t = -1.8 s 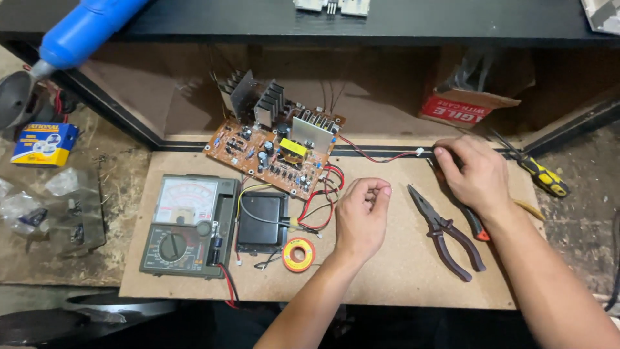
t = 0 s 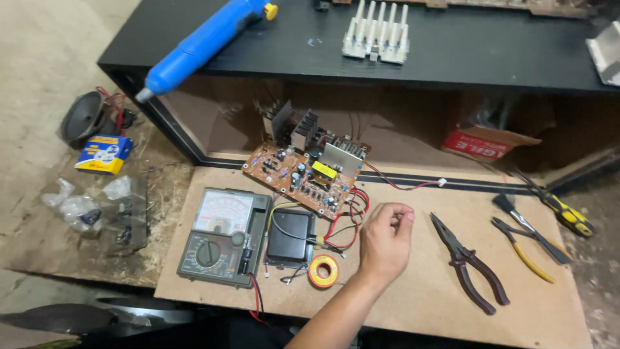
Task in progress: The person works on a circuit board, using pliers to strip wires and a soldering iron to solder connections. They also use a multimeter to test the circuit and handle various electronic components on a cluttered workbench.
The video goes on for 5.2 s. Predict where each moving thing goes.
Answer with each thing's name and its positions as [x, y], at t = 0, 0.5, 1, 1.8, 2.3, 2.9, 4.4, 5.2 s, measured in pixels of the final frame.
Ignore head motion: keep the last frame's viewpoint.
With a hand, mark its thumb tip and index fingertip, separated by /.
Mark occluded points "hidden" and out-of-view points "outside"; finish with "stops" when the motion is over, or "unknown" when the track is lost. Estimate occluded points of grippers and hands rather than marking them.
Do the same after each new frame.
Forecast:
orange and grey utility knife: hidden hidden hidden [457, 195] [440, 193] [443, 195] [450, 196] [450, 193]
tiny electronic component with wire leads: hidden hidden hidden [404, 170] [411, 172] [413, 174] stops
left hand: [409, 215]/[409, 212] [407, 213]/[407, 211] [400, 212]/[400, 209] [406, 176]/[392, 167] [409, 174]/[394, 164] [409, 174]/[392, 168] stops

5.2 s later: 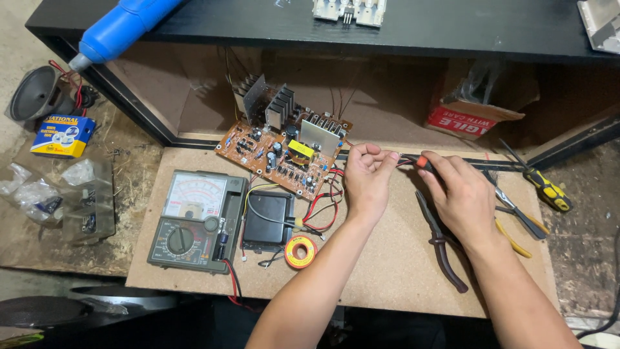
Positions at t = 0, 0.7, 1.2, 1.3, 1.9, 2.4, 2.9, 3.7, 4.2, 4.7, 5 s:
orange and grey utility knife: [432, 171] [431, 172] [430, 173] [430, 173] [434, 179] [444, 175] [461, 175] [443, 181] stops
right hand: [423, 171]/[426, 155] [423, 173]/[424, 156] [423, 172]/[424, 155] [421, 173]/[423, 156] [425, 179]/[425, 161] [427, 171]/[430, 152] [440, 170]/[451, 153] [429, 178]/[433, 162] stops

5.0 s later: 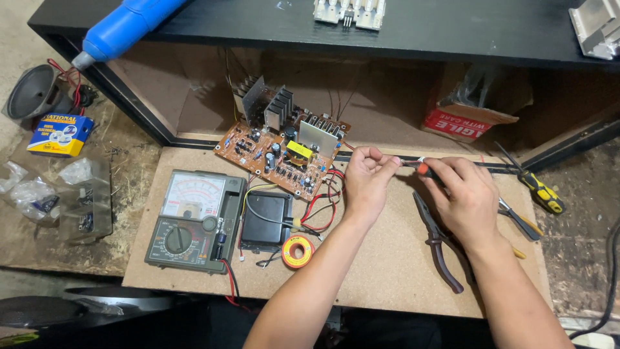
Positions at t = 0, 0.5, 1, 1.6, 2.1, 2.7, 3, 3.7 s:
orange and grey utility knife: [434, 177] [449, 174] [433, 160] [451, 194] stops
tiny electronic component with wire leads: [400, 160] [401, 159] [416, 166] [418, 168] [392, 189] [365, 212] [345, 228] [345, 228]
red multimeter probe with lead: [231, 283] [231, 283] [231, 283] [231, 283] [233, 294] [267, 322] outside outside
black multimeter probe with lead: [236, 285] [236, 285] [236, 285] [236, 285] [269, 348] [294, 346] outside [373, 347]
left hand: [397, 160]/[380, 153] [396, 160]/[379, 155] [415, 173]/[401, 165] [414, 176]/[406, 161] [284, 348]/[269, 333] [278, 335]/[292, 339] outside outside
right hand: [426, 176]/[427, 162] [433, 170]/[441, 156] [433, 168]/[431, 156] [423, 173]/[426, 170] [393, 227]/[388, 234] [374, 250]/[371, 266] outside/[362, 346] outside

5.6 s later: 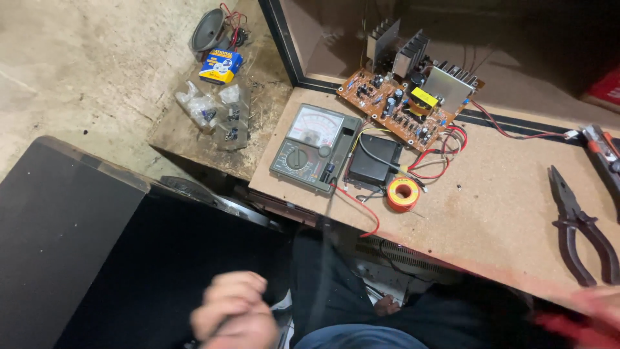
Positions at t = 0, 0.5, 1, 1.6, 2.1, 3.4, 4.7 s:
black multimeter probe with lead: [228, 323] [341, 256] [444, 213] stops
left hand: [214, 346]/[245, 307] [370, 239]/[372, 228] [462, 207]/[465, 192] [464, 204]/[468, 191] [464, 204]/[469, 190] [459, 203]/[466, 190] [459, 204]/[464, 194]

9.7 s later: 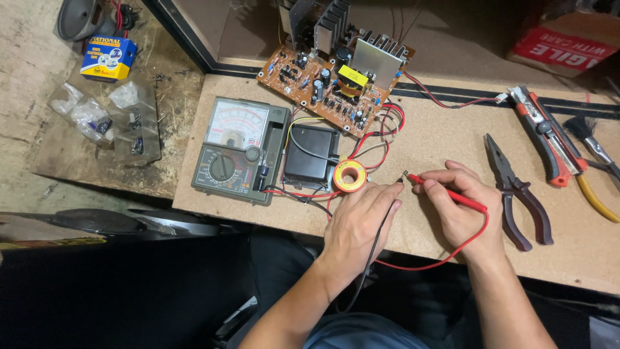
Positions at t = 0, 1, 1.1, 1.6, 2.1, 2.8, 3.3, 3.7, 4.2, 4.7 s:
red multimeter probe with lead: [450, 195] [451, 194] [451, 194] [451, 194] [451, 194] [470, 188] [345, 314] [292, 225] stops
black multimeter probe with lead: [387, 210] [387, 212] [387, 212] [388, 212] [388, 214] [377, 234] [351, 333] [303, 274] [273, 276] [371, 286]
left hand: [399, 202]/[404, 186] [402, 202]/[406, 188] [401, 203]/[406, 188] [401, 203]/[406, 188] [400, 202]/[404, 188] [397, 208]/[402, 192] [306, 286]/[306, 276] [280, 290]/[294, 255] [277, 302]/[279, 270] [317, 279]/[319, 266]
right hand: [427, 180]/[421, 176] [426, 181]/[421, 176] [427, 180]/[421, 176] [427, 179]/[422, 176] [427, 180]/[423, 177] [449, 176]/[442, 173] [390, 335]/[361, 313] [409, 171]/[407, 166] [412, 164]/[409, 160] [408, 170]/[413, 167]

